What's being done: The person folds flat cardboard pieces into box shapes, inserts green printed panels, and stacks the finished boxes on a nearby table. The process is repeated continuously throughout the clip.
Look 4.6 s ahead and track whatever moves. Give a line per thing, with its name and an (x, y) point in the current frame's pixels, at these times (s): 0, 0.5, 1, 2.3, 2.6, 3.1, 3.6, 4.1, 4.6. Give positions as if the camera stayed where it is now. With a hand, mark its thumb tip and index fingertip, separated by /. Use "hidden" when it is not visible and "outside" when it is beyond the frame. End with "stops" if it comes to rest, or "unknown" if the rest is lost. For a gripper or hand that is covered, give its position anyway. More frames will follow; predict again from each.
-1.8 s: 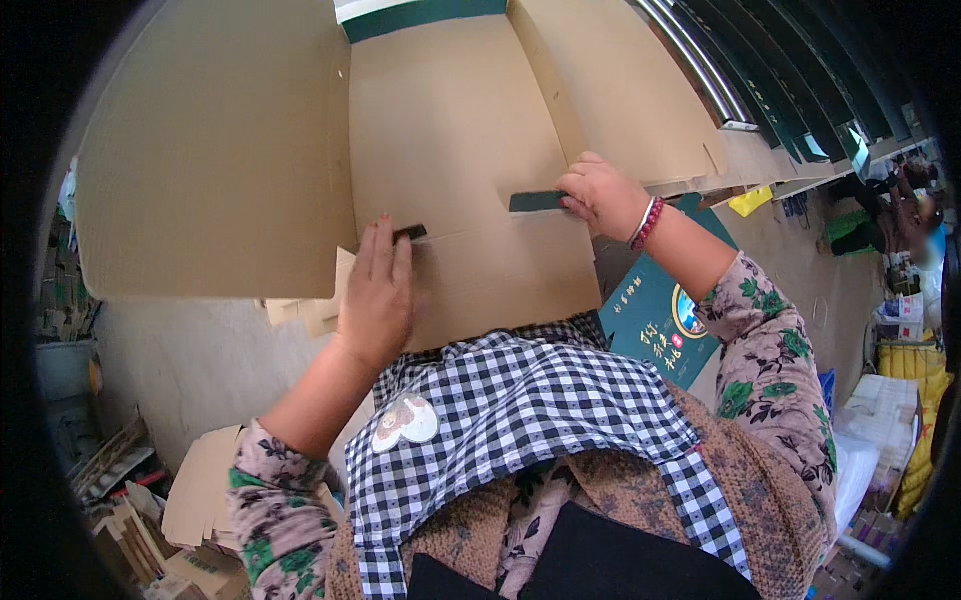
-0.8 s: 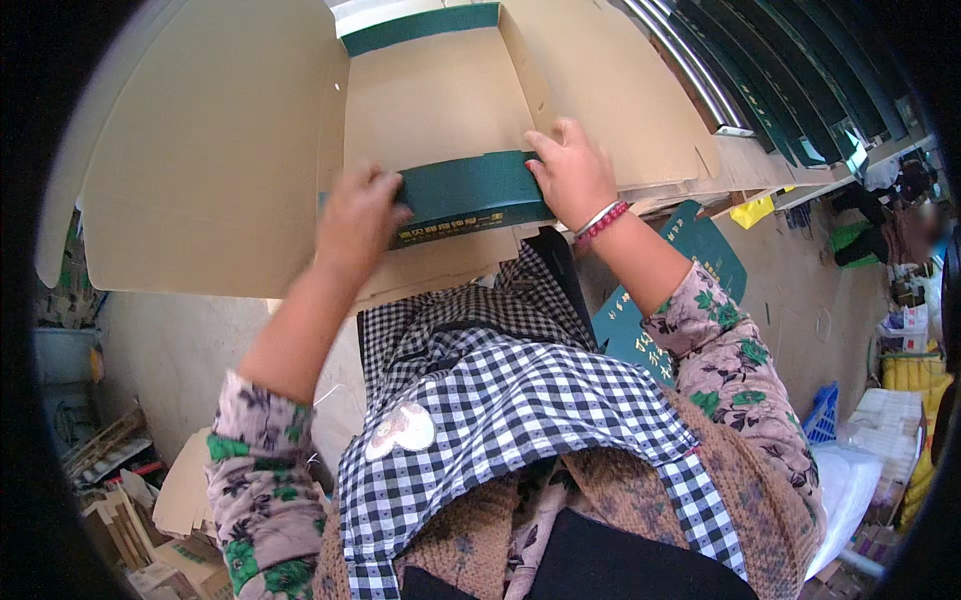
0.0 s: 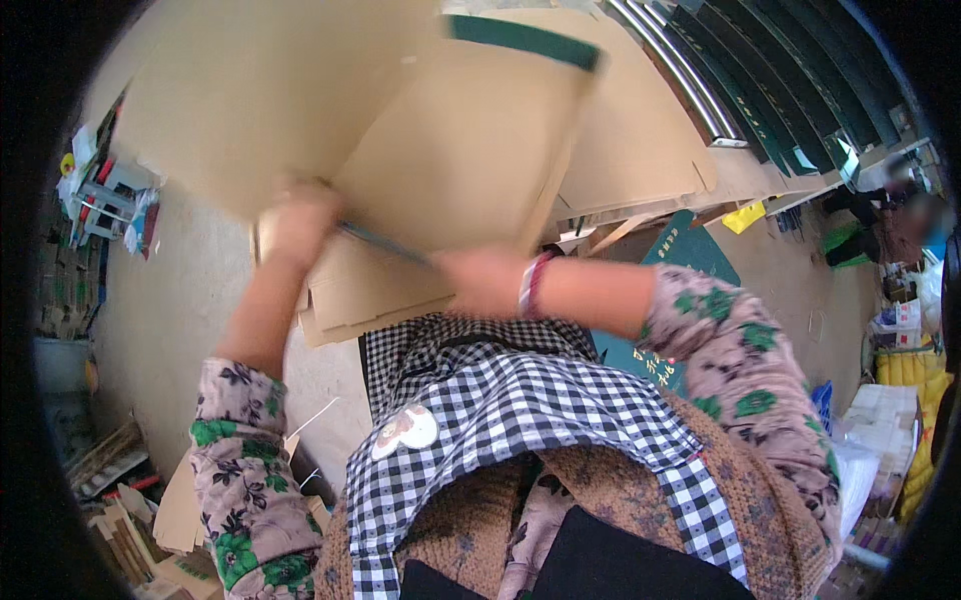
green printed cardboard box: (443, 157) (510, 208) (673, 272) (704, 337) (694, 337) stops
green printed cardboard box: (623, 135) (623, 135) (623, 135) (623, 135) (434, 154) (413, 159) (399, 190) (434, 178) (435, 174)
left hand: (322, 214)/(325, 196) (333, 172)/(325, 114) (937, 289)/(906, 191) (527, 325)/(560, 285) (289, 286)/(265, 259) (295, 296)/(272, 279) (273, 281)/(278, 286) (335, 259)/(330, 213) (375, 272)/(366, 251)
right hand: (450, 305)/(435, 275) (658, 238)/(637, 227) (740, 400)/(743, 370) (675, 412)/(675, 406) (636, 421)/(637, 423) (709, 160)/(728, 171) (731, 182)/(710, 142) (589, 198)/(586, 170) (612, 177)/(592, 169)

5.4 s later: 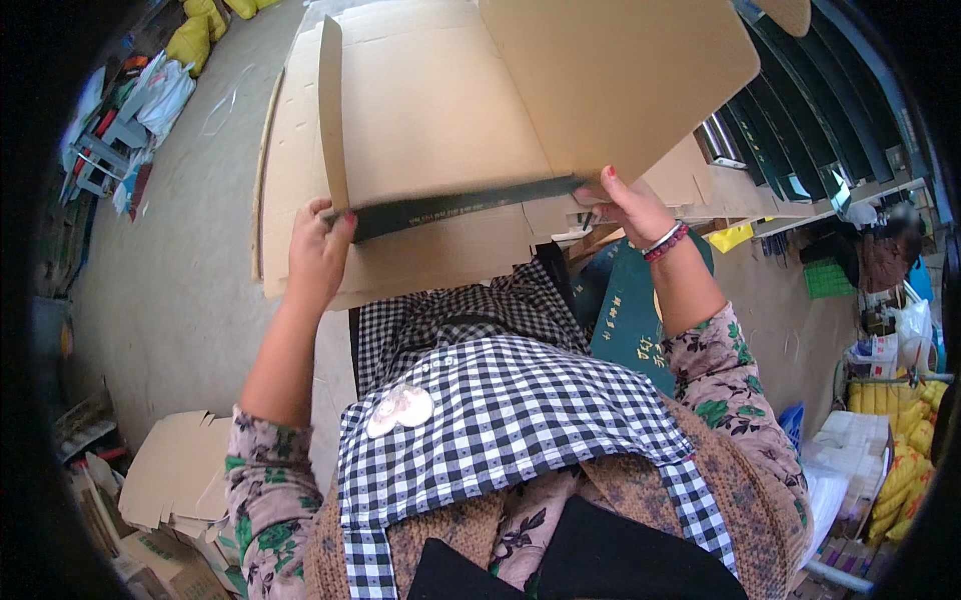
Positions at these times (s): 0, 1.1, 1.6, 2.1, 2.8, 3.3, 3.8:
green printed cardboard box: (435, 120) (435, 129) (409, 132) (481, 153) (504, 145) (515, 126) (504, 125)
left hand: (352, 225)/(352, 212) (388, 249)/(393, 240) (486, 249)/(520, 224) (342, 183)/(361, 157) (430, 278)/(430, 218) (419, 200)/(404, 207) (434, 223)/(436, 197)
right hand: (605, 165)/(585, 164) (541, 211)/(526, 210) (457, 194)/(453, 172) (619, 190)/(590, 174) (576, 211)/(587, 207) (604, 191)/(576, 190) (561, 209)/(565, 177)

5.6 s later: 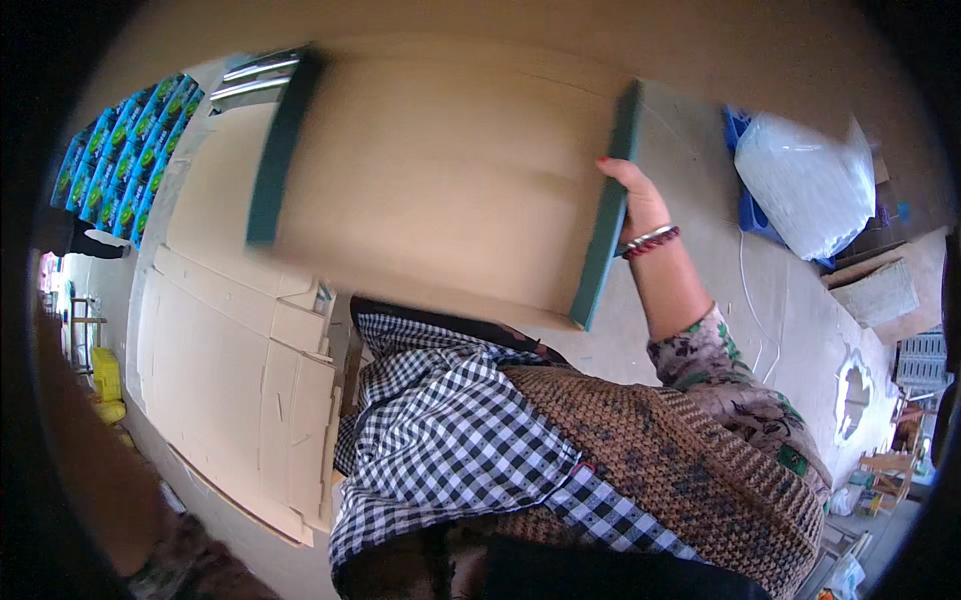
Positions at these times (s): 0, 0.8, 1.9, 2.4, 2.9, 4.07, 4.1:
green printed cardboard box: (451, 180) (542, 183) (532, 173) (546, 163) (533, 123) stops
right hand: (613, 165)/(600, 162) (613, 265)/(603, 264) (634, 309)/(622, 307) (647, 303)/(636, 302) (579, 400)/(587, 417) (506, 258)/(510, 244) (509, 259)/(512, 245)

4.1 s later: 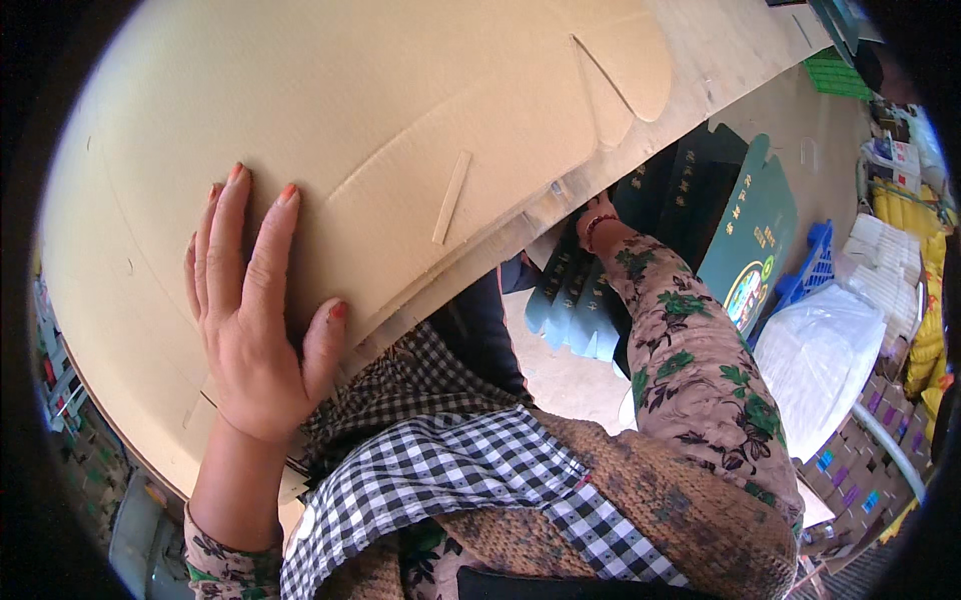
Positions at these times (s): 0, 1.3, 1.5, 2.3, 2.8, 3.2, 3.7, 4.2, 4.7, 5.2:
green printed cardboard box: (195, 195) (128, 378) (134, 379) (159, 354) (151, 377) (134, 350) (158, 426) (119, 381) (143, 368) (140, 368)
left hand: (325, 298)/(288, 196) (194, 449)/(183, 451) (190, 452)/(186, 451) (197, 430)/(185, 420) (198, 438)/(164, 413) (193, 408)/(183, 405) (254, 474)/(212, 468) (170, 417)/(187, 420) (239, 434)/(226, 418) (255, 446)/(248, 432)
right hand: (578, 244)/(584, 225) outside outside (523, 53)/(471, 16) (245, 267)/(252, 205) (247, 194)/(259, 155) (267, 324)/(268, 266) (264, 302)/(291, 228) (299, 327)/(277, 307) (311, 317)/(292, 308)

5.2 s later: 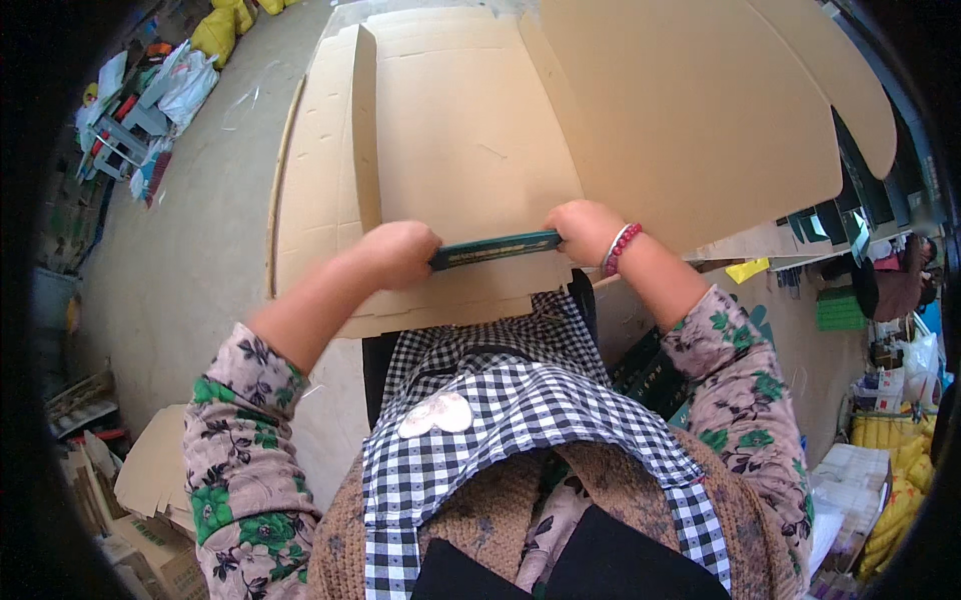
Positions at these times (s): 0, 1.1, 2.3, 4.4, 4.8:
green printed cardboard box: (473, 150) (513, 190) (523, 161) (700, 349) (737, 405)
left hand: (432, 272)/(435, 263) (370, 186)/(375, 181) (433, 224)/(428, 229) unknown
right hand: (572, 240)/(557, 233) (620, 268)/(610, 238) (608, 218)/(592, 218) (706, 470)/(723, 447) (669, 463)/(672, 455)

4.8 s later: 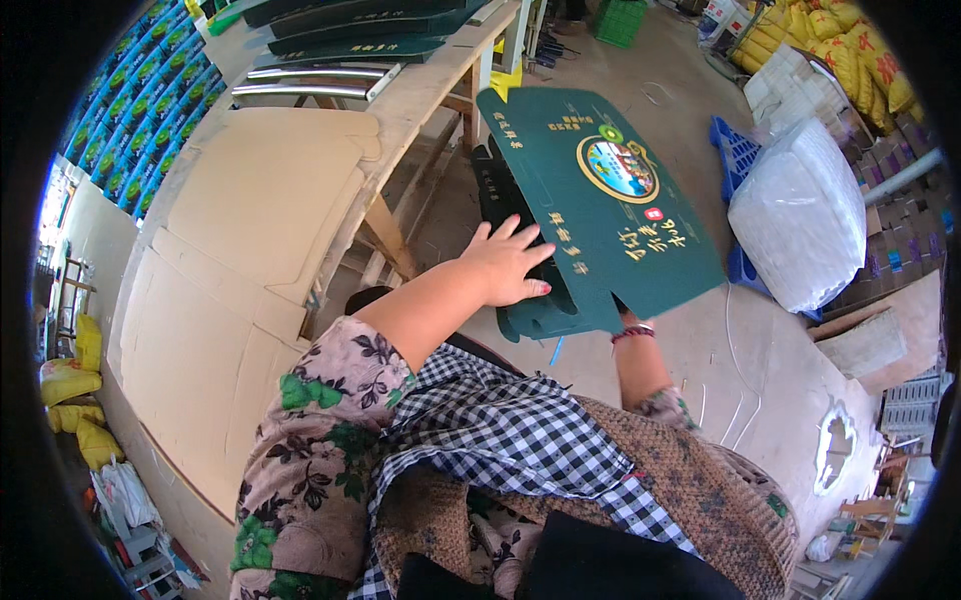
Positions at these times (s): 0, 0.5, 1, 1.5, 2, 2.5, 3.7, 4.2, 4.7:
green printed cardboard box: (601, 202) (541, 160) stops
green printed cardboard box: (203, 330) (203, 330) (196, 372) (188, 423) (194, 388) (203, 380) (191, 399) (193, 408) (179, 362)
left hand: (545, 288)/(548, 246) (320, 307)/(302, 268) (249, 493)/(235, 495) (230, 506)/(238, 504) (245, 443)/(224, 443) (248, 444)/(233, 434) (269, 431)/(245, 420) (297, 462)/(295, 453) (308, 396)/(291, 363)
right hand: (632, 287)/(627, 277) (702, 314)/(707, 310) (361, 116)/(386, 96) (373, 64)/(379, 58) (298, 274)/(295, 265) (284, 235)/(288, 255) (307, 357)/(303, 339) (323, 336)/(319, 336) (242, 350)/(216, 316)

